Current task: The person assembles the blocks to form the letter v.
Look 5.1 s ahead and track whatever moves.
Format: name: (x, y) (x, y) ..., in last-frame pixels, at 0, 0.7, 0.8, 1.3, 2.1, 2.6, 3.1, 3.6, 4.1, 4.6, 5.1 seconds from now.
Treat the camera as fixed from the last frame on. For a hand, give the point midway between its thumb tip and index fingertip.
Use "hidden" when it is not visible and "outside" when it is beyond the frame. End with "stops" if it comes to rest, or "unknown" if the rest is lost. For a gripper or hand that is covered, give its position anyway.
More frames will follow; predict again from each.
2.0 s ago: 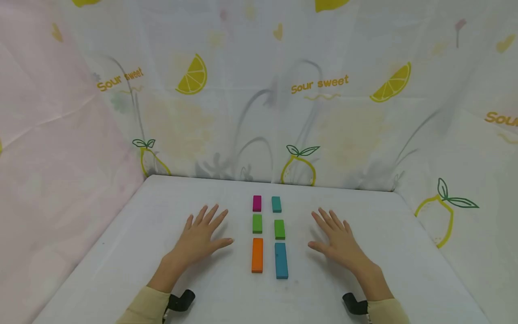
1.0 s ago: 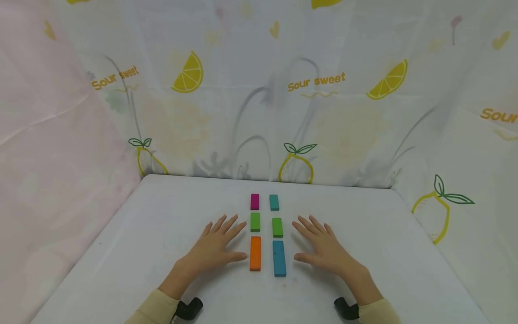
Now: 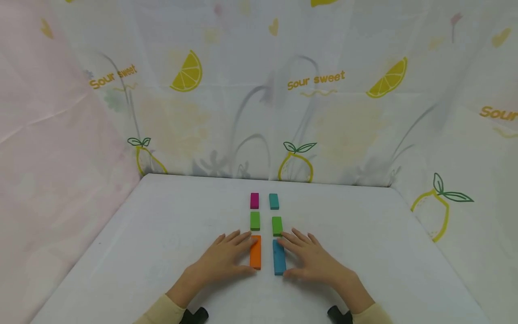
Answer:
left hand: (252, 255) (253, 255) (253, 255) (253, 256) (254, 256) (255, 262) (254, 267) stops

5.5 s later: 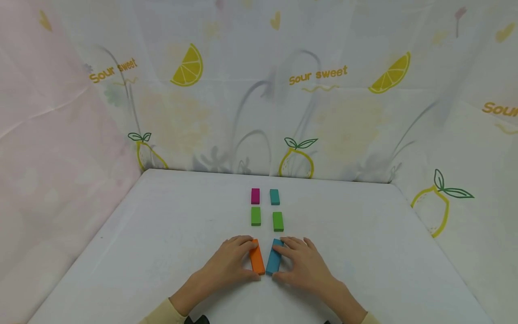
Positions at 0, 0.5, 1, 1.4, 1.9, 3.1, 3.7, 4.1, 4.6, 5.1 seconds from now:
right hand: (269, 263) (269, 263) (269, 264) (270, 265) (271, 264) (272, 244) (276, 237) (277, 232) (278, 226) (275, 224)

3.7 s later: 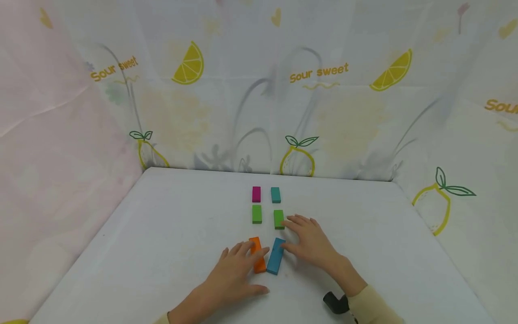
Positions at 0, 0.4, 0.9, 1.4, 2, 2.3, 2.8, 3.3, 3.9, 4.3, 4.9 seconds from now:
left hand: (265, 270) (270, 279) (271, 284) stops
right hand: (277, 235) (278, 230) (279, 224) (276, 222) (273, 223) (273, 223) (273, 223) (275, 222) (277, 221) (278, 223) (278, 226)

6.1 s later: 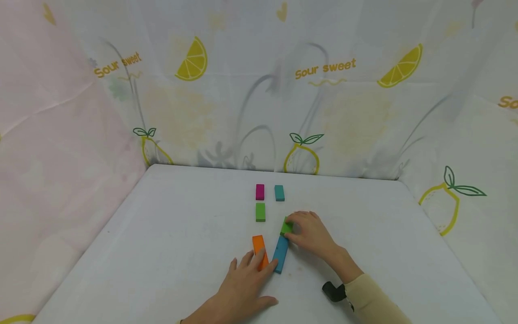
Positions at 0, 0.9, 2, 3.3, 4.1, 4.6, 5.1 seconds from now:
right hand: (281, 230) (280, 231) (280, 232) (281, 229) (281, 212) (281, 205) (281, 199)

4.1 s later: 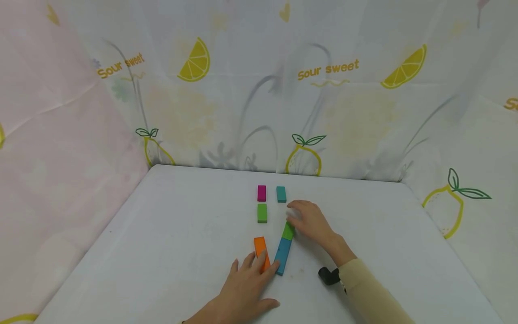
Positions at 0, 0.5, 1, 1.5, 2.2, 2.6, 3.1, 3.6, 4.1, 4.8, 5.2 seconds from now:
short teal block: (281, 194) (281, 194) (281, 194) (281, 194) (281, 194) (281, 194) (282, 194) (283, 194) (283, 192) (290, 194) (293, 196)
right hand: (283, 213) (283, 206) (282, 200) (282, 196) (279, 196) (278, 196) (278, 197) (279, 196) (279, 194) (286, 197) (289, 199)

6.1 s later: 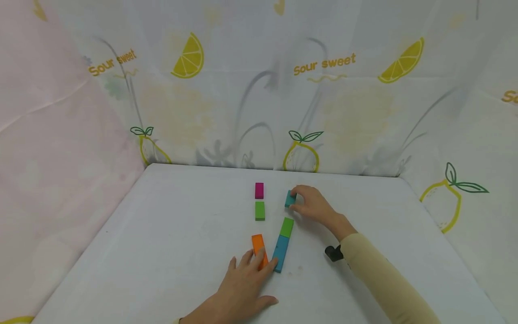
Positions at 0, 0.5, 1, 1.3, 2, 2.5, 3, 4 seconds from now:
short teal block: (291, 199) (292, 201) (292, 206) stops
right hand: (286, 202) (288, 205) (287, 209) (288, 211) stops

